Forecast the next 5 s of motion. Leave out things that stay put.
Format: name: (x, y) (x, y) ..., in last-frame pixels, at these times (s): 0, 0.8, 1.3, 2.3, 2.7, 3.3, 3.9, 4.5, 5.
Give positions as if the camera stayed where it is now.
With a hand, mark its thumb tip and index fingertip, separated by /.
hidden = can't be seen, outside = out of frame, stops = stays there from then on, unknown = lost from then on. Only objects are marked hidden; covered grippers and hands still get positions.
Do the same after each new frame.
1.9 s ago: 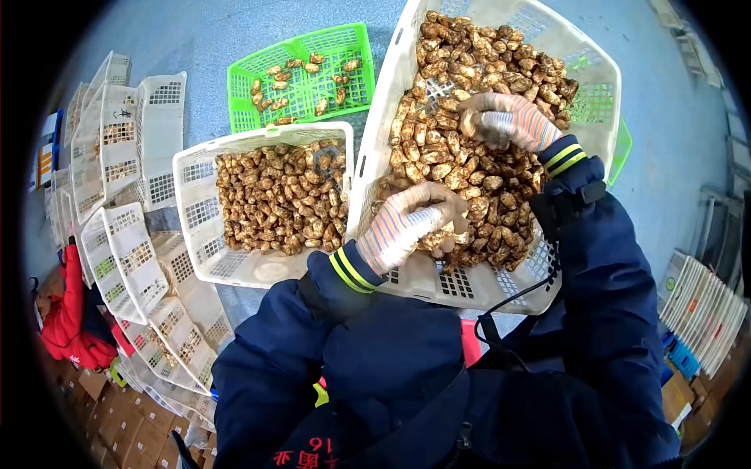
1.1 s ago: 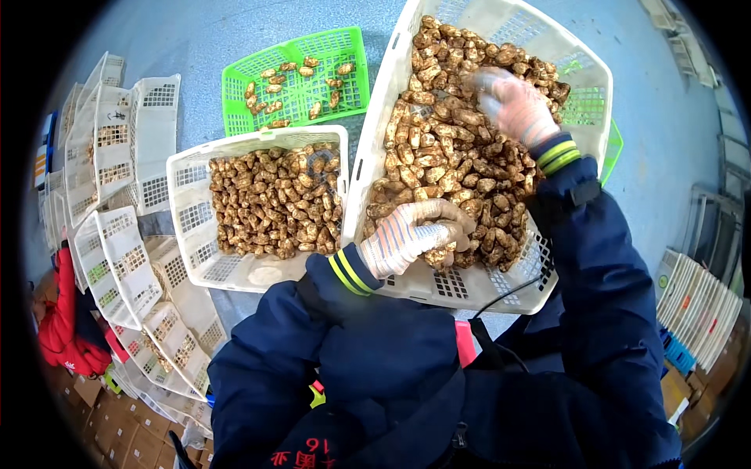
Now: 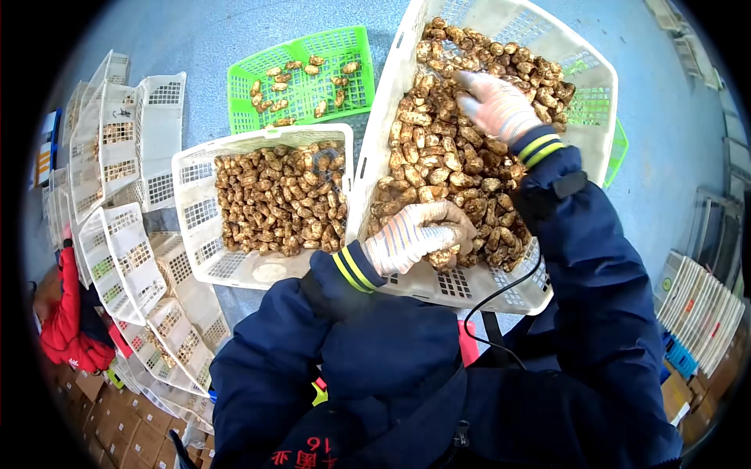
handful of brown mushrooms: (444, 251) (445, 251) (445, 247) (450, 233) (271, 203) hidden hidden hidden hidden
left hand: (463, 233)/(469, 236) (464, 234)/(472, 234) (460, 229)/(469, 223) (453, 245)/(479, 210) (259, 205)/(246, 183) (342, 186)/(321, 161) (245, 253)/(233, 246) (344, 282)/(335, 263) (310, 333)/(305, 325)
right hand: (461, 97)/(458, 75) (498, 104)/(478, 99) (490, 115)/(469, 108) (487, 292)/(488, 245) (466, 293)/(464, 271) (465, 291)/(461, 274) (464, 291)/(461, 271) (466, 279)/(463, 257) (494, 294)/(505, 266)

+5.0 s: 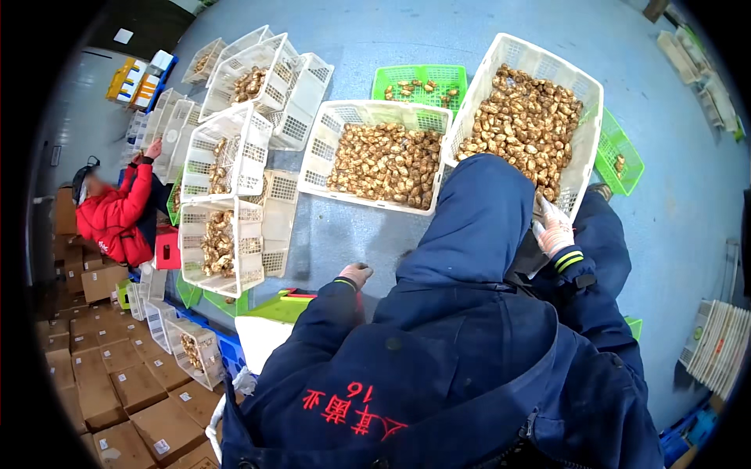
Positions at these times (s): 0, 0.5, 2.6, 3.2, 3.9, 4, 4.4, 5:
left hand: (371, 269)/(367, 268) (389, 260)/(388, 254) (391, 252)/(389, 247) (384, 254)/(382, 249) (384, 259)/(380, 255) (384, 259)/(380, 255) (345, 198)/(342, 187) (510, 152)/(507, 129)
right hand: (535, 223)/(541, 196) (531, 220)/(539, 197) (532, 216)/(539, 195) (526, 215)/(535, 193) (529, 223)/(539, 202) (531, 225)/(540, 204) (530, 233)/(539, 213) (518, 218)/(516, 213)

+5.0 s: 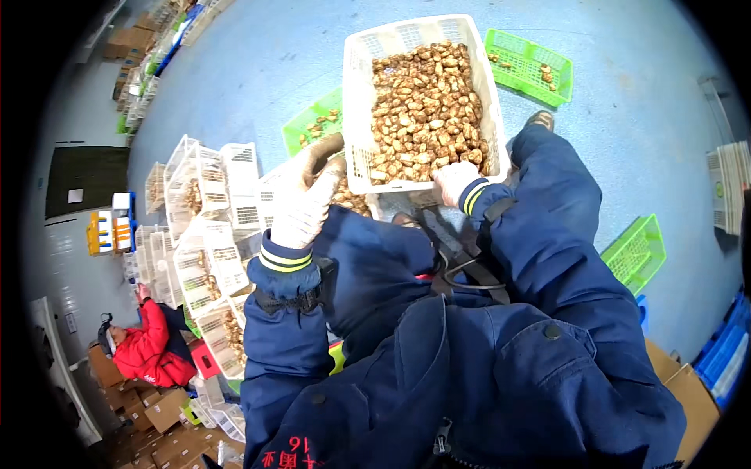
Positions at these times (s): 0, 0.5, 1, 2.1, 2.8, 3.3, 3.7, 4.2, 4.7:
large white plastic basket of mushrooms: (425, 108) (449, 138) (452, 139) (454, 130) stops
handful of brown mushrooms: hidden hidden hidden hidden hidden (430, 150) (434, 162) (438, 164) (407, 139)
left hand: (340, 160)/(338, 139) (378, 109)/(379, 104) (363, 113)/(367, 108) (379, 117)/(387, 113) (355, 113)/(363, 110) (427, 146)/(428, 148) (435, 155)/(431, 163) (439, 158)/(434, 169) (405, 125)/(407, 126)
right hand: (450, 188)/(448, 183) (508, 147)/(500, 140) (470, 144)/(460, 136) (404, 129)/(406, 125) (417, 202)/(421, 200) (436, 123)/(451, 126) (438, 133)/(437, 128) (423, 114)/(414, 104) (418, 119)/(412, 110)

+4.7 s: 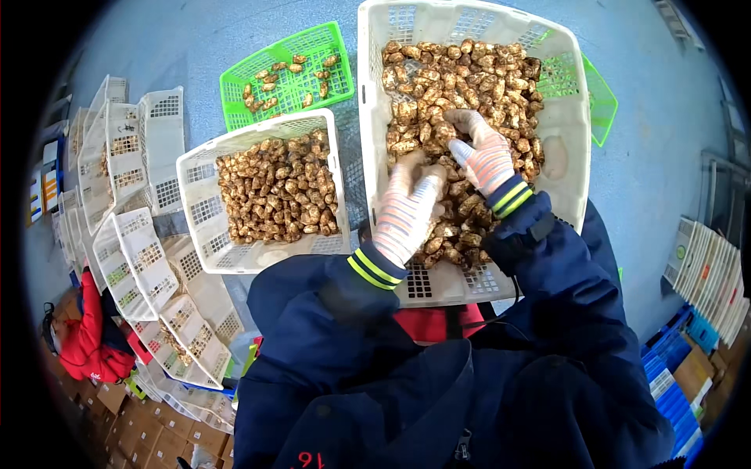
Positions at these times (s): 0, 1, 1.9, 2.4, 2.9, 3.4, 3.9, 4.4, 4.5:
handful of brown mushrooms: (429, 193) (445, 208) (448, 207) (446, 203) (462, 225) (455, 219) (436, 200) (419, 192) (423, 191)
left hand: (437, 175)/(428, 161) (452, 190)/(460, 194) (457, 193)/(468, 186) (451, 197)/(467, 187) (472, 217)/(482, 213) (466, 207)/(474, 203) (445, 185)/(451, 176) (428, 168)/(431, 164) (433, 171)/(435, 169)
right hand: (445, 148)/(437, 124) (398, 70)/(386, 43) (404, 98)/(392, 77) (451, 103)/(450, 76) (477, 122)/(472, 97) (441, 112)/(437, 87) (445, 112)/(441, 93) (428, 100)/(414, 82) (422, 96)/(406, 79)

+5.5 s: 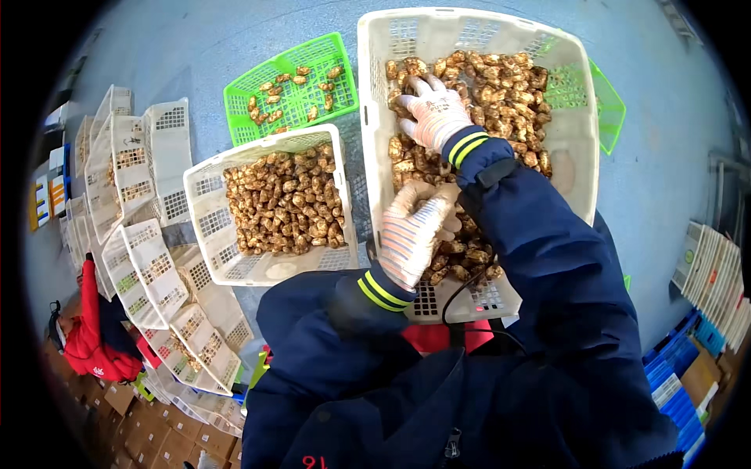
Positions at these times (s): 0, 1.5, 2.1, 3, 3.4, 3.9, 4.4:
handful of brown mushrooms: (433, 213) (452, 231) (443, 230) (441, 227) (439, 228) (435, 229) (458, 244)
small pale brown mushroom: hidden hidden hidden (460, 133) (481, 136) (428, 185) hidden
left hand: (449, 194)/(447, 196) (463, 200)/(469, 192) (456, 201)/(462, 188) (447, 196)/(454, 186) (445, 194)/(450, 183) (442, 189)/(438, 175) (462, 211)/(479, 211)
right hand: (409, 118)/(409, 97) (472, 137)/(474, 103) (472, 114)/(469, 91) (456, 157)/(458, 129) (490, 122)/(474, 130) (469, 174)/(458, 164) (474, 181)/(457, 171)

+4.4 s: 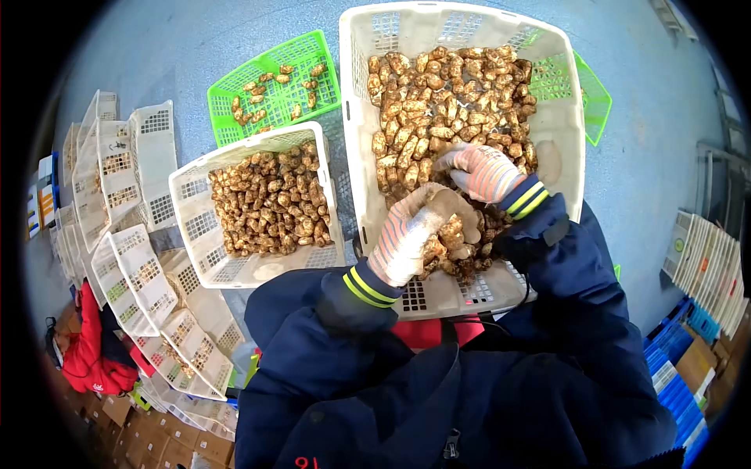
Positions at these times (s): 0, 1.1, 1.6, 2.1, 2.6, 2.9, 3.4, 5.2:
handful of brown mushrooms: (444, 238) (463, 257) (461, 257) (461, 250) (456, 248) (446, 236) (438, 231) (423, 246)
left hand: (446, 203)/(464, 204) (480, 270)/(478, 264) (480, 268)/(477, 259) (476, 263)/(475, 255) (475, 243)/(477, 240) (450, 202)/(464, 211) (448, 206)/(454, 204) (427, 228)/(431, 222)
right hand: (459, 174)/(440, 165) (489, 79)/(489, 51) (473, 88)/(471, 59) (421, 140)/(398, 109) (449, 153)/(432, 136) (468, 89)/(457, 69) (448, 152)/(434, 140) (381, 154)/(390, 128)

